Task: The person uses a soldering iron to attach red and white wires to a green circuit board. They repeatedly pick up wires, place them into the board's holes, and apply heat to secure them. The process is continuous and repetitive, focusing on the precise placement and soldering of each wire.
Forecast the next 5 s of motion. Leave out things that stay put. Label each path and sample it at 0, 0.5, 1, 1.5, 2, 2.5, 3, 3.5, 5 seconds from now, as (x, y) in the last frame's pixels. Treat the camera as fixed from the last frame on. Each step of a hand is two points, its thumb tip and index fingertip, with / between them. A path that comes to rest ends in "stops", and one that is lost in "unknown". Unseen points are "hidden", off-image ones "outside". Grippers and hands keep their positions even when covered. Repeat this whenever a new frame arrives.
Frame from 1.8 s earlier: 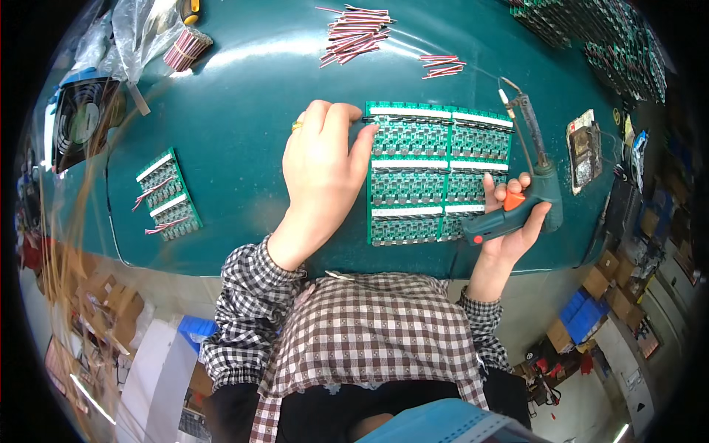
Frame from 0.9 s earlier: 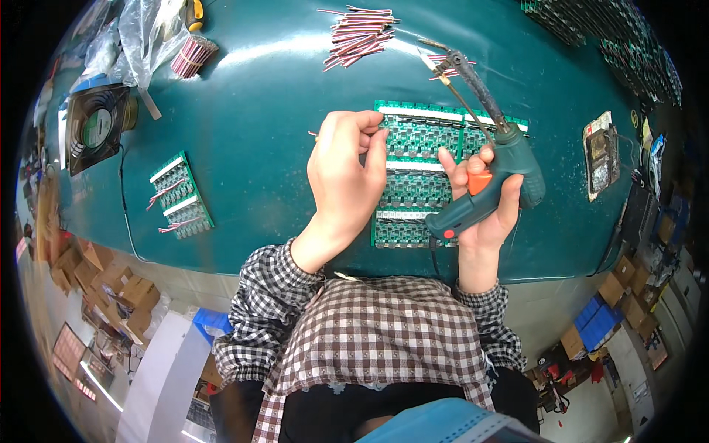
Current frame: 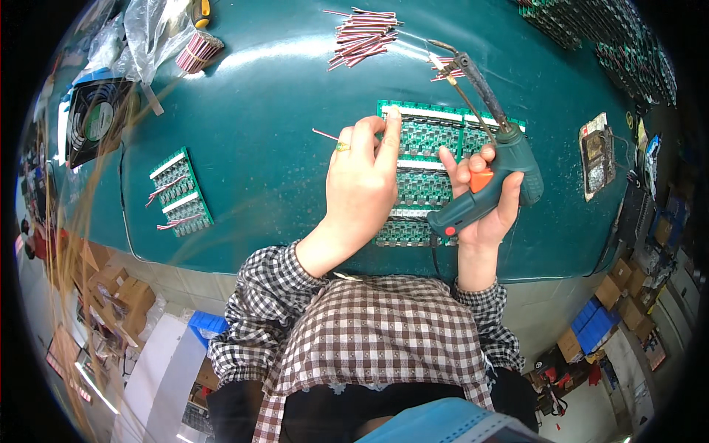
teal soldering gun: (510, 151) (514, 152) (519, 152) (534, 175) (542, 205) (548, 219) (550, 209) (540, 202) (531, 226)
short red and white wire: (329, 136) (324, 132) (334, 135) (344, 138) (344, 139) (352, 137) (370, 134) (371, 133) (367, 141)
left hand: (375, 153)/(399, 112) (363, 148)/(385, 115) (341, 140)/(349, 111) (333, 135)/(328, 125) (333, 137)/(327, 130) (351, 137)/(345, 135) (362, 134)/(356, 134) (362, 136)/(359, 137) (372, 136)/(368, 131)
right hand: (526, 178)/(487, 156) (528, 178)/(492, 155) (535, 178)/(499, 155) (548, 205)/(515, 175) (550, 235)/(521, 203) (552, 253)/(523, 214) (544, 247)/(521, 195) (536, 238)/(516, 194) (524, 258)/(513, 215)

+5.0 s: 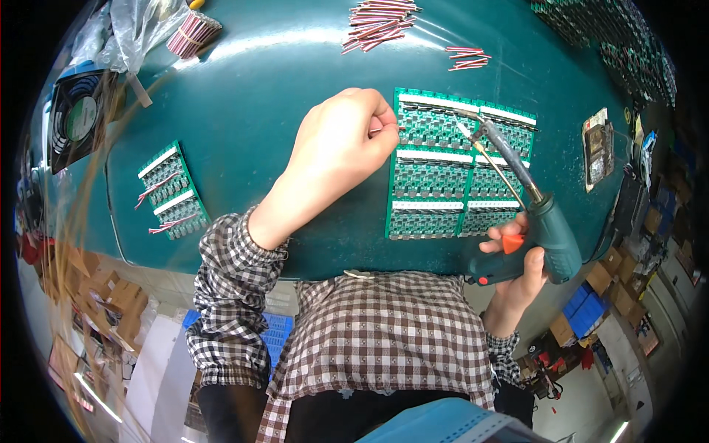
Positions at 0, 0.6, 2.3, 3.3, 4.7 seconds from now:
teal soldering gun: (544, 219) (524, 215) (511, 209) stops
right hand: (539, 250)/(524, 208) (517, 243)/(502, 211) (488, 239)/(493, 212) (484, 239)/(491, 211) (490, 241)/(494, 212)

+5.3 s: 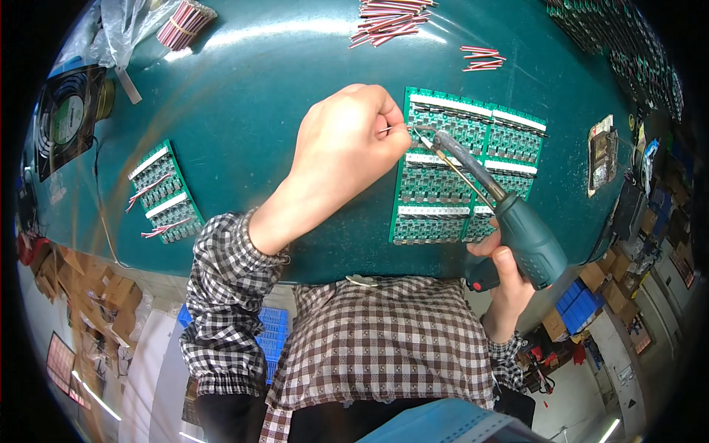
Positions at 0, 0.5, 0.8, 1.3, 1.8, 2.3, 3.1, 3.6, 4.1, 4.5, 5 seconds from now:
teal soldering gun: (516, 218) (515, 217) (515, 217) (519, 219) (518, 223) (514, 222) (511, 223) (511, 222) (514, 224) (544, 234) (608, 269)
short red and white wire: (389, 130) (390, 129) (390, 129) (389, 129) (388, 133) (390, 133) (391, 135) (391, 134) (391, 134) (391, 133) (368, 128)
left hand: (394, 128)/(386, 124) (395, 128)/(386, 125) (395, 128)/(386, 124) (396, 128)/(387, 125) (393, 128)/(387, 123) (396, 129)/(390, 125) (397, 130)/(391, 127) (394, 130)/(389, 128) (394, 131)/(388, 129) (393, 128)/(388, 125) (380, 122)/(370, 121)
right hand: (494, 249)/(499, 216) (494, 247)/(498, 214) (492, 247)/(498, 214) (499, 249)/(499, 216) (501, 251)/(499, 216) (487, 252)/(491, 233) (483, 251)/(489, 231) (480, 252)/(487, 232) (485, 253)/(489, 236) (538, 258)/(523, 225) (600, 259)/(603, 255)

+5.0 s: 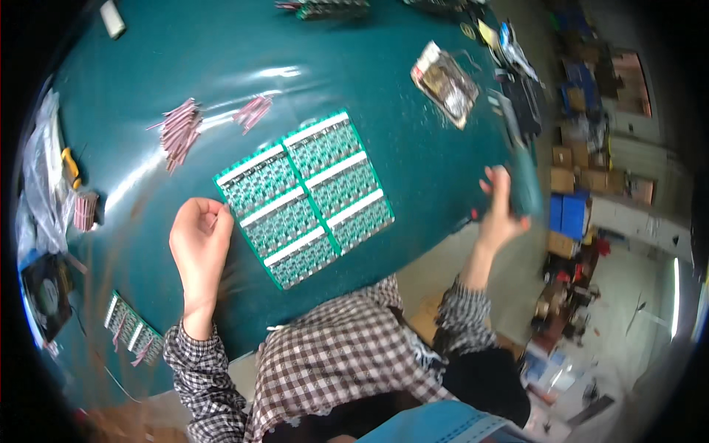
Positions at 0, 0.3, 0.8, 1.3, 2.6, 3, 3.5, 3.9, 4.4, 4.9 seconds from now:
teal soldering gun: (523, 172) (553, 201) (456, 179) (403, 193) (368, 218) (364, 224) (356, 225) (357, 228) (367, 232) (363, 232)
short red and white wire: (217, 216) (217, 216) (224, 212) (255, 199) (229, 207) stops
left hand: (222, 207)/(217, 210) (222, 206)/(217, 209) (230, 208)/(222, 206) (248, 207)/(258, 195) (227, 210)/(221, 210) stops
right hand: (505, 170)/(510, 164) (515, 185)/(510, 172) (471, 192)/(435, 188) (421, 208)/(380, 209) (360, 254)/(357, 225) (349, 267)/(352, 231) (340, 259)/(348, 236) (342, 260)/(349, 234) (345, 275)/(355, 232) (341, 275)/(348, 240)

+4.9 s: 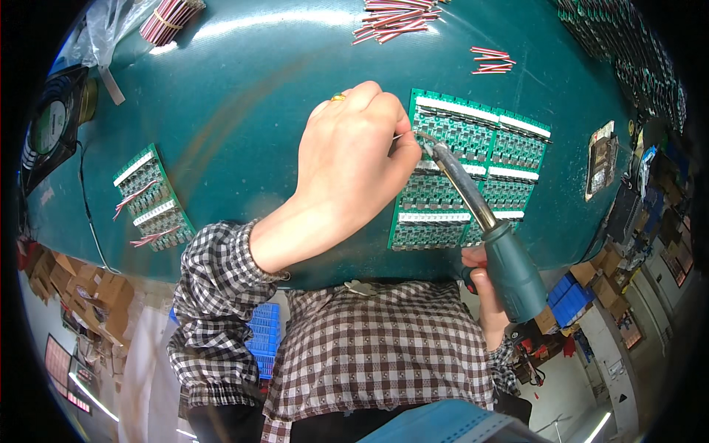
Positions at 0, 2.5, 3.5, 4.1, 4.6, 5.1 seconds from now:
teal soldering gun: (503, 248) (497, 248) (493, 252) (511, 257) (524, 235) (522, 225)
right hand: (459, 272)/(481, 243) (454, 271)/(472, 250) (447, 274)/(474, 250) (478, 280)/(489, 248) (529, 260)/(503, 230) (526, 249)/(498, 227)

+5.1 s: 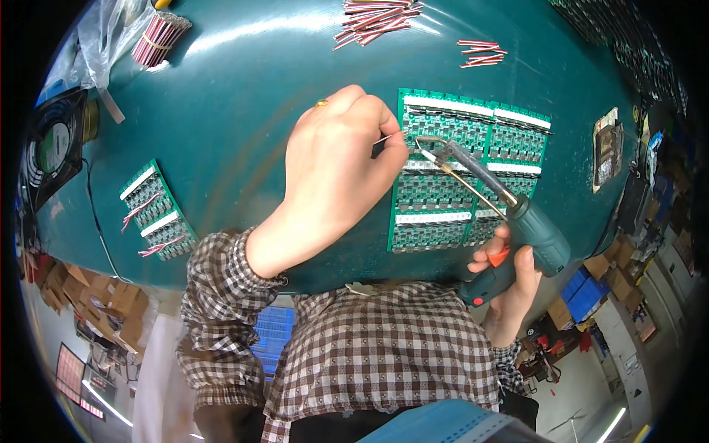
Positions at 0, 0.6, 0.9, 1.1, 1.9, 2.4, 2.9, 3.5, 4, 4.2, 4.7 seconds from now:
teal soldering gun: (525, 221) (523, 217) (521, 215) (521, 216) (520, 220) (523, 226) (536, 227) (548, 228) (558, 228) stops
short red and white wire: hidden hidden hidden hidden hidden hidden hidden hidden (386, 33) (396, 49) (394, 47)
right hand: (529, 247)/(501, 224) (519, 245)/(500, 221) (519, 242)/(499, 220) (516, 243)/(498, 220) (514, 246)/(497, 222) (513, 255)/(501, 227) (533, 255)/(512, 226) (550, 255)/(524, 226) (560, 250)/(532, 224) stops

